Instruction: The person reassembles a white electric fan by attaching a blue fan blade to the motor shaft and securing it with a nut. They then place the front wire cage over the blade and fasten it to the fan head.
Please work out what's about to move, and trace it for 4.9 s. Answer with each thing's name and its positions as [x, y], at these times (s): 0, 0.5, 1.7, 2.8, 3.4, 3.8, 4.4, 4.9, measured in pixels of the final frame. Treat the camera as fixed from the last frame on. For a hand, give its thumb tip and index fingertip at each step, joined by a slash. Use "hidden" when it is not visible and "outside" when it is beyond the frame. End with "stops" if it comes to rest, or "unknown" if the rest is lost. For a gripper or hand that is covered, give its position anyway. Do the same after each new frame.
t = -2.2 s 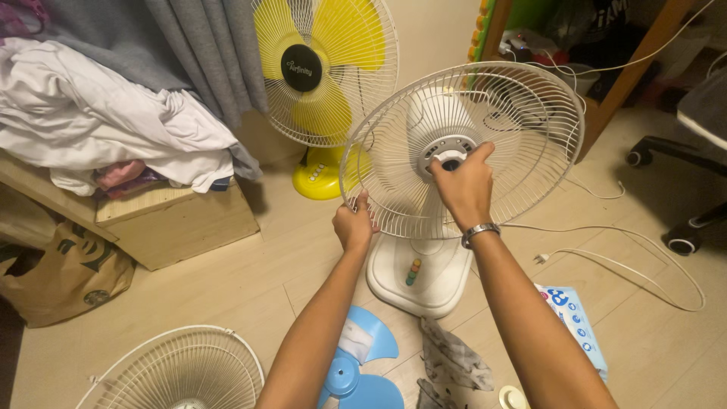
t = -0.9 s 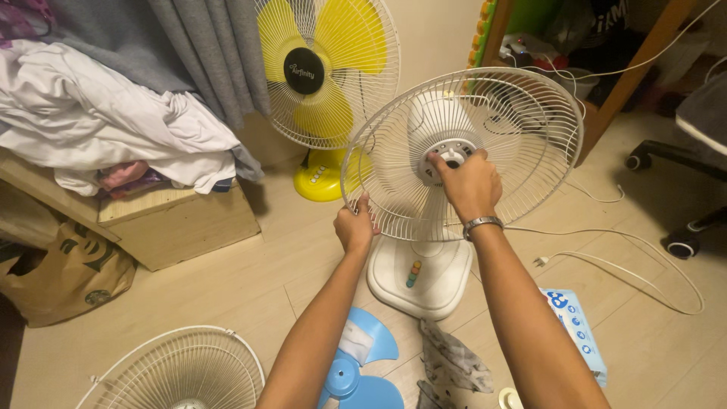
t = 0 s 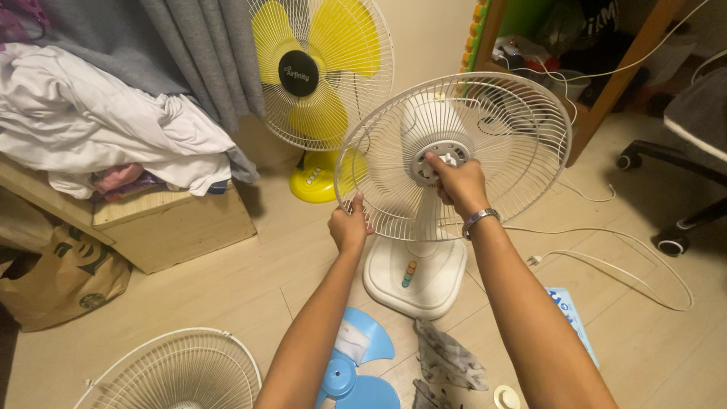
white electric fan body: [432, 125] [432, 125] [439, 123] [443, 117] [449, 113] stops
left hand: [360, 192]/[364, 210] [360, 194]/[364, 210] [360, 194]/[365, 209] [428, 190]/[422, 196] [439, 162]/[433, 183] [443, 158]/[439, 176] [446, 161]/[441, 185] [450, 167]/[416, 167]
right hand: [427, 153]/[439, 174] [428, 157]/[462, 166] [436, 154]/[457, 169] [444, 150]/[437, 177] [452, 144]/[442, 167] [463, 143]/[436, 165] [460, 147]/[443, 171] [458, 145]/[437, 163]

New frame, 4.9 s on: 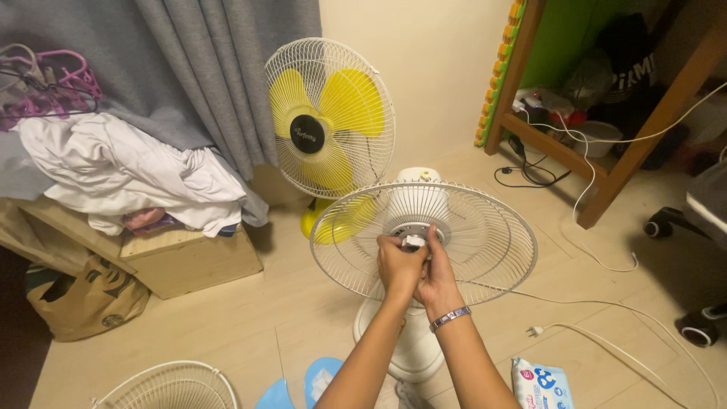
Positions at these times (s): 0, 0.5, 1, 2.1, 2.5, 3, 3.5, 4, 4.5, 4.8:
left hand: [428, 245]/[396, 242] [421, 239]/[416, 262] [432, 246]/[395, 244] [433, 252]/[398, 245] [431, 248]/[401, 251] [433, 250]/[403, 259] [434, 246]/[407, 260] [429, 242]/[409, 260] [422, 241]/[418, 258] [426, 236]/[408, 261]
right hand: [435, 225]/[414, 240] [438, 222]/[424, 246] [437, 223]/[426, 245] [438, 226]/[417, 240] [438, 228]/[416, 242] [442, 232]/[422, 249] stops

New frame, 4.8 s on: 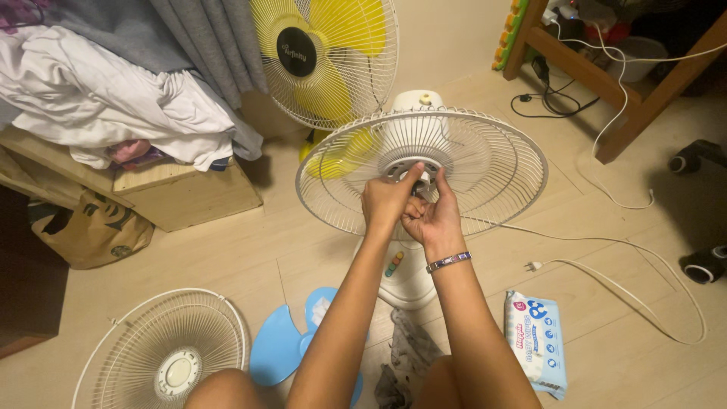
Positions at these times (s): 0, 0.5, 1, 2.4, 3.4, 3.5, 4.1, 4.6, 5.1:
white rear wire fan guard: [421, 173] [423, 174] [422, 175] [436, 181] [434, 182] [434, 181] [432, 180] [433, 178] [438, 185]
white plastic guard lock nut: [417, 178] [416, 179] [416, 178] [426, 187] [425, 187] [425, 186] [423, 187] [421, 188] [431, 192]
white electric fan body: [417, 126] [417, 126] [417, 126] [425, 139] [423, 139] [424, 138] [415, 138] [406, 134] [408, 141]
left hand: [422, 166]/[402, 194] [426, 164]/[412, 195] [401, 162]/[387, 145] [402, 122]/[405, 118] [412, 113]/[415, 111] [411, 113]/[414, 111] [417, 113]/[418, 108] [376, 163]/[362, 140] [412, 132]/[420, 131]
right hand: [445, 167]/[418, 179] [433, 172]/[420, 176] [431, 172]/[412, 176] [435, 177]/[429, 195] [435, 171]/[430, 193] [435, 169]/[431, 192] [434, 166]/[428, 194] [433, 165]/[426, 193] [440, 169]/[437, 196]

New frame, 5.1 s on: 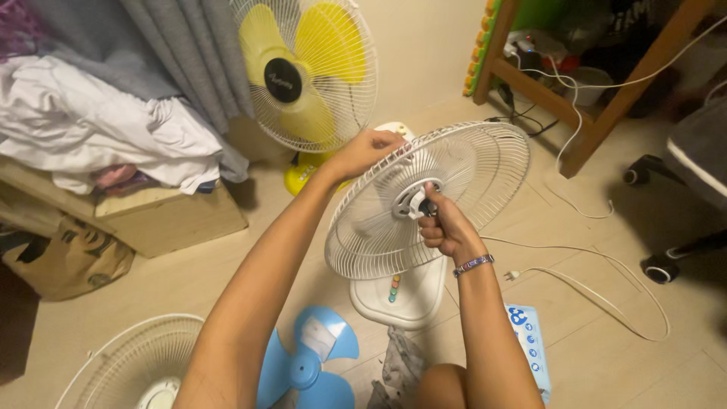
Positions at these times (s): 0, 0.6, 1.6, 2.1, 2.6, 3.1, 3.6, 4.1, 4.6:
left hand: [402, 148]/[409, 148] [405, 145]/[410, 148] [403, 150]/[410, 153] [409, 142]/[415, 141] [402, 211]/[415, 218] [383, 193]/[422, 203] [380, 183]/[437, 199] [384, 186]/[431, 197] [392, 187]/[430, 197]
right hand: [428, 183]/[426, 208] [433, 185]/[430, 210] [433, 190]/[434, 215] [431, 187]/[428, 209] [426, 184]/[425, 208] [422, 187]/[422, 209] [420, 192]/[424, 213] [421, 195]/[417, 208] [422, 199]/[416, 211]

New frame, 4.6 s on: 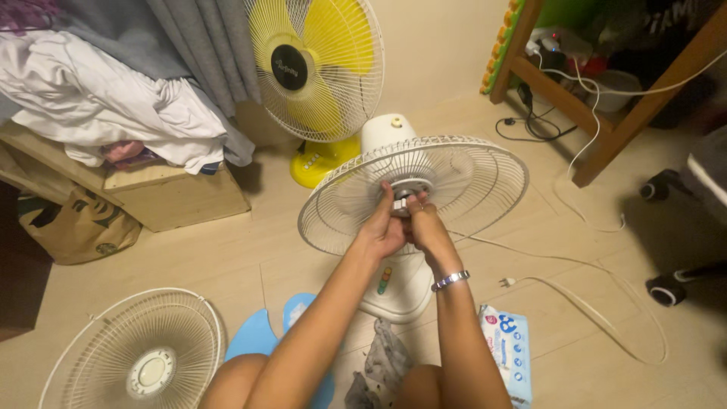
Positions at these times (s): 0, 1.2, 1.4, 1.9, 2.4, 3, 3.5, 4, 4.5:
white rear wire fan guard: [413, 195] [387, 199] [382, 193] [387, 196] [392, 191] [397, 193] [401, 191] [394, 188] [394, 191]
white plastic guard lock nut: [403, 204] [409, 224] [407, 216] [398, 219] [399, 218] [402, 219] stops
white electric fan body: [391, 147] [382, 149] [382, 140] [377, 144] stops
left hand: [382, 183]/[420, 194] [392, 198]/[403, 203] [390, 185]/[404, 189] [382, 185]/[400, 193] [381, 184]/[403, 195] [384, 187]/[404, 193] [394, 191]/[409, 196] [391, 190]/[403, 193] [382, 188]/[410, 198]
right hand: [411, 196]/[407, 207] [437, 149]/[450, 141] [438, 139]/[451, 132] [427, 139]/[441, 132] [421, 131]/[434, 126] [424, 136]/[434, 132] [416, 134]/[429, 130] [404, 130]/[418, 124] [405, 135]/[417, 124]

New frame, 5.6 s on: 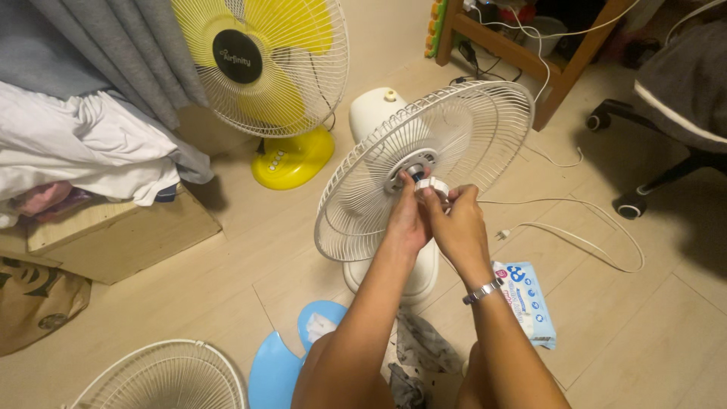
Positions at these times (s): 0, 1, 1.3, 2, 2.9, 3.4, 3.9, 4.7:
white plastic guard lock nut: [433, 189] [426, 177] [421, 175] [426, 179] [417, 180] stops
left hand: [402, 175]/[430, 172] [406, 180]/[421, 179] [404, 174]/[420, 174] [410, 174]/[422, 179] [392, 178]/[413, 188] [396, 181]/[411, 187] [398, 178]/[415, 184] [407, 179]/[419, 179]
right hand: [427, 191]/[454, 200] [414, 184]/[438, 174] [412, 187]/[433, 171] [418, 182]/[437, 183] [405, 186]/[434, 178] [406, 183]/[433, 182] [409, 179]/[428, 188] [408, 190]/[432, 173]

